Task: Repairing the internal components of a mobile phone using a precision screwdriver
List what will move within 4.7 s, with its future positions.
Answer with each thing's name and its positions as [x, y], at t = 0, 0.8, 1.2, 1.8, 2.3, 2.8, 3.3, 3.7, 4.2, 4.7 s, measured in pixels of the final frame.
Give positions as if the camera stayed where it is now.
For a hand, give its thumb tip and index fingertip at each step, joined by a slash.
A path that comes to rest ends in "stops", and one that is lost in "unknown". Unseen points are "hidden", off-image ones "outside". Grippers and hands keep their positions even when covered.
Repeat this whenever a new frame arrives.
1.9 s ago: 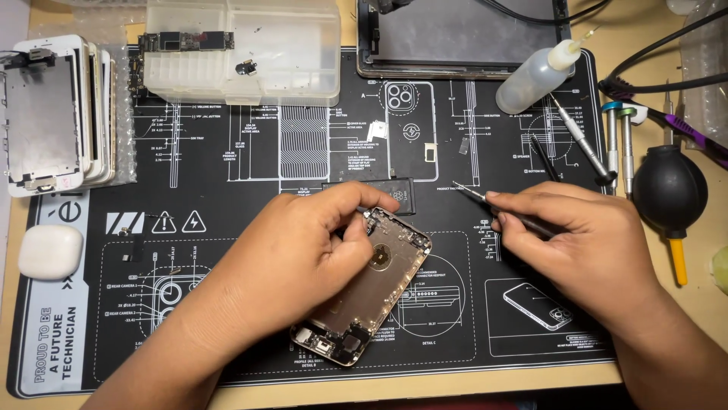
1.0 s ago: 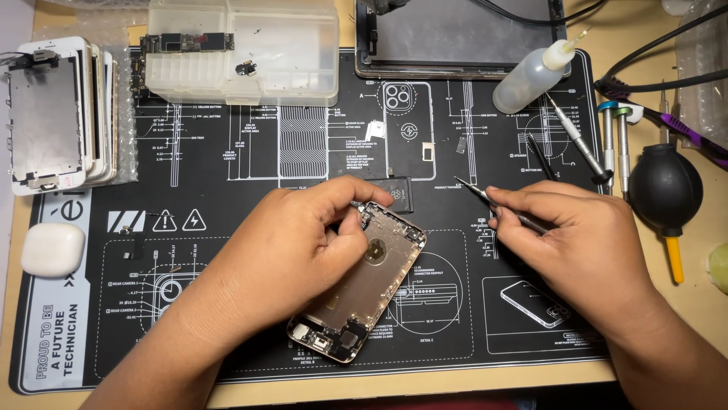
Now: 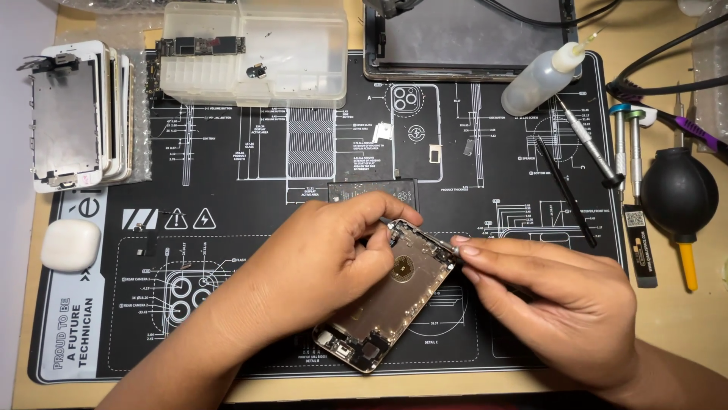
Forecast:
gold phone back housing: [390, 297] [393, 302] [400, 296] [403, 297] [402, 296] [390, 287] [344, 248] [335, 243] [335, 249] [403, 312]
silver precision screwdriver with red cap: [466, 257] [469, 264] [475, 259] [474, 260] [471, 260] [516, 247] [533, 228] [532, 231] [544, 235] [559, 240]
left hand: [378, 249]/[417, 230] [389, 250]/[421, 235] [391, 243]/[422, 227] [393, 246]/[427, 226] [393, 248]/[427, 228] [378, 245]/[406, 219] [310, 204]/[351, 172] [294, 199]/[338, 165] [295, 202]/[341, 170] [389, 229]/[429, 218]
right hand: [468, 275]/[464, 255] [463, 271]/[456, 254] [465, 269]/[464, 256] [466, 268]/[462, 254] [463, 269]/[458, 252] [499, 244]/[489, 210] [517, 221]/[505, 216] [517, 234]/[479, 196] [525, 252]/[480, 195] [509, 255]/[542, 254]

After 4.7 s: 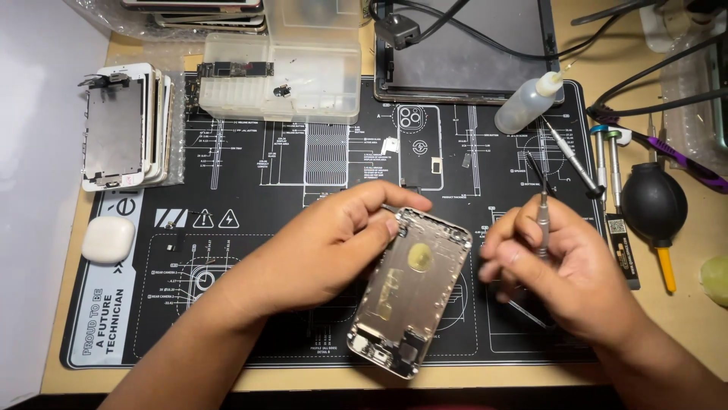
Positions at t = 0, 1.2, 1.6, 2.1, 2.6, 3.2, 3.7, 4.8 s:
gold phone back housing: [409, 293] [409, 267] [414, 281] [406, 284] [420, 249] [421, 219] [333, 170] [427, 258]
silver precision screwdriver with red cap: [544, 233] [534, 232] [526, 232] [521, 232] [541, 226] [539, 230] [560, 202] [538, 174]
left hand: [398, 220]/[432, 213] [392, 220]/[419, 225] [404, 234]/[426, 244] [425, 244]/[424, 261] [318, 135]/[394, 151] [448, 259]/[425, 146] [343, 180]/[352, 105] [441, 308]/[430, 219]
right hand: [501, 248]/[530, 247] [494, 238]/[524, 245] [485, 243]/[525, 241] [474, 256]/[518, 246] [501, 237]/[535, 230] [501, 236]/[536, 232] [563, 212]/[570, 186] [532, 172]/[598, 123]

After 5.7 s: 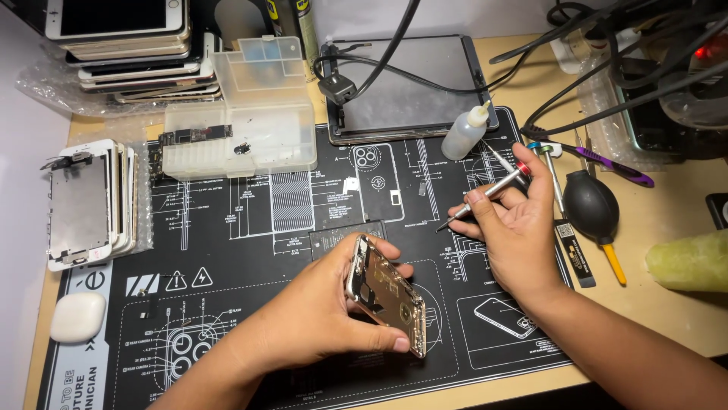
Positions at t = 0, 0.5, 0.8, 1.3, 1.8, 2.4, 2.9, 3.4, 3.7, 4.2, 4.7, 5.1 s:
gold phone back housing: [386, 295] [385, 294] [386, 294] [386, 293] [386, 290] [382, 290] [382, 287] [381, 287] [380, 287] [380, 288] [371, 286] [369, 299]
silver precision screwdriver with red cap: [485, 197] [484, 197] [486, 198] [485, 196] [494, 202] [486, 318] [470, 311] [464, 311] [465, 312] [477, 311] [537, 286] [494, 324]
left hand: [403, 346]/[395, 263] [402, 346]/[394, 263] [403, 345]/[393, 262] [403, 345]/[393, 262] [403, 340]/[390, 258] [401, 332]/[383, 257] [400, 330]/[384, 255] [401, 330]/[382, 256] [401, 329]/[382, 255] [400, 330]/[383, 256] [382, 321]/[382, 248] [376, 340]/[387, 250]
right hand: [474, 194]/[514, 149] [478, 194]/[516, 151] [480, 194]/[519, 152] [480, 194]/[517, 152] [481, 208]/[532, 153] [468, 324]/[518, 331] [458, 321]/[494, 317] [454, 318]/[488, 316] [456, 316]/[489, 319] [468, 312]/[502, 310] [523, 278]/[515, 293] [453, 320]/[458, 300]

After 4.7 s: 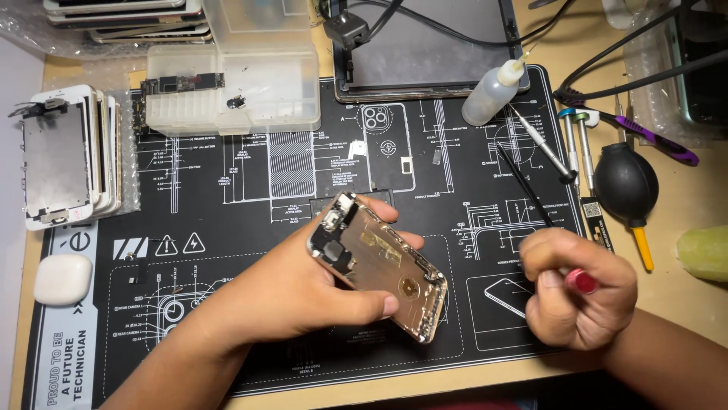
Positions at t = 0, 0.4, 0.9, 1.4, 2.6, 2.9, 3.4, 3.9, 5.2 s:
gold phone back housing: [378, 266] [376, 283] [378, 291] stops
silver precision screwdriver with red cap: [563, 273] [512, 314] [501, 325] [500, 321] [540, 292] [504, 344] [488, 346] [482, 347] [474, 358]
left hand: [389, 307]/[391, 225] [382, 330]/[398, 229] [380, 336]/[398, 237] [380, 334]/[397, 236] [391, 327]/[399, 252] [388, 331]/[397, 253] stops
right hand: [547, 264]/[536, 279] [465, 305]/[474, 286] [488, 340]/[457, 298] [485, 328]/[456, 294] [542, 275]/[514, 261] [535, 357]/[472, 328] [483, 360]/[464, 322] [479, 357]/[460, 325] [518, 377]/[449, 341]

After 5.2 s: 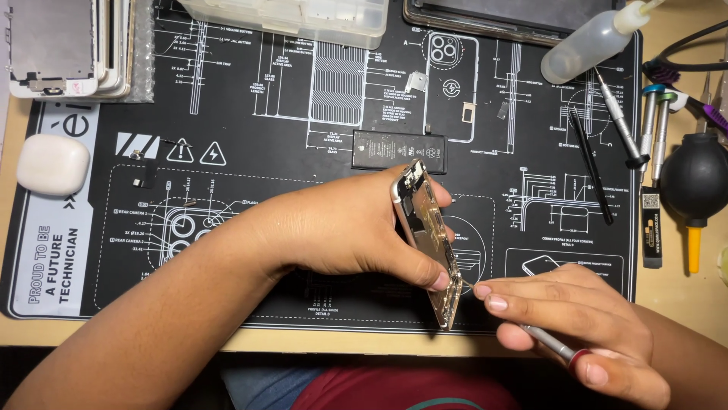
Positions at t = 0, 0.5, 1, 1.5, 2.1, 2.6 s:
silver precision screwdriver with red cap: [530, 330] [521, 342] [494, 361] [483, 359] stops
left hand: [442, 287]/[448, 208] [443, 290]/[446, 208] [449, 293]/[445, 206] [453, 302]/[444, 212] stops
right hand: [583, 358]/[501, 309] [568, 387]/[495, 319] [542, 398]/[482, 333] [455, 349]/[474, 336] [468, 349]/[470, 331] [467, 351]/[475, 325]

